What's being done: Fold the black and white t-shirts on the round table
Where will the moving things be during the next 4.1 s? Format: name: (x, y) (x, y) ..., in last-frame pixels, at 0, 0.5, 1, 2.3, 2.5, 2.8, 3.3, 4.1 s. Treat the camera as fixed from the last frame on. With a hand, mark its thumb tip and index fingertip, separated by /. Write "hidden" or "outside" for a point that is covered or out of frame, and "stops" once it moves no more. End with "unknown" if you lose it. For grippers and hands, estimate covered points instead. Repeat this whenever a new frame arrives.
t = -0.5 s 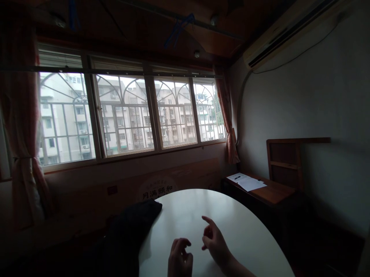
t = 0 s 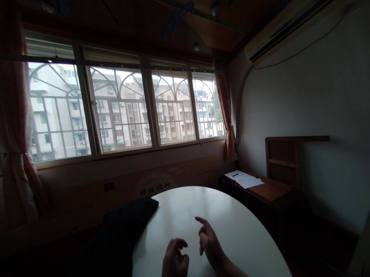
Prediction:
left hand: (184, 259)/(187, 250) (184, 257)/(187, 250) (184, 256)/(187, 249) (183, 269)/(183, 262) (184, 266)/(183, 259) (183, 262)/(184, 256) (181, 243)/(183, 248) (183, 244)/(185, 250)

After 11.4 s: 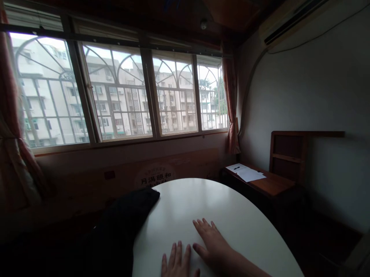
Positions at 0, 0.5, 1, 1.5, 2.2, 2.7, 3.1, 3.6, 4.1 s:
black t-shirt with pink lettering: (120, 229) (120, 229) (120, 229) (120, 229) (120, 229) (120, 229) (120, 229) (120, 229) outside
left hand: (196, 269)/(188, 246) outside outside (188, 251)/(190, 261) (190, 249)/(189, 260) (190, 248)/(187, 258) (189, 248)/(187, 256) (171, 222)/(171, 228) (115, 214)/(112, 213)
right hand: (195, 247)/(194, 221) (207, 225)/(201, 214) (211, 220)/(205, 210) (211, 213)/(200, 217) (210, 213)/(200, 219) (209, 212)/(200, 219) (206, 212)/(204, 209) (209, 214)/(206, 209) (209, 215)/(204, 210)

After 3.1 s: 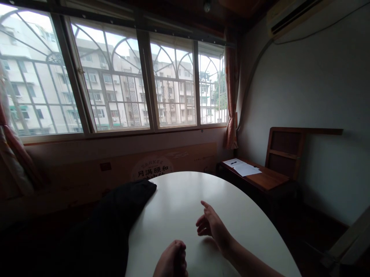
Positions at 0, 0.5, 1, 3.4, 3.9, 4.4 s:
black t-shirt with pink lettering: (110, 227) (110, 227) outside (169, 263) outside outside
left hand: (185, 242)/(182, 250) (166, 217)/(167, 223) (107, 207)/(103, 207) unknown
right hand: (203, 206)/(201, 204) (205, 209)/(202, 203) (205, 209)/(201, 204) (217, 214)/(214, 200) (224, 197)/(219, 194) outside/(213, 267)

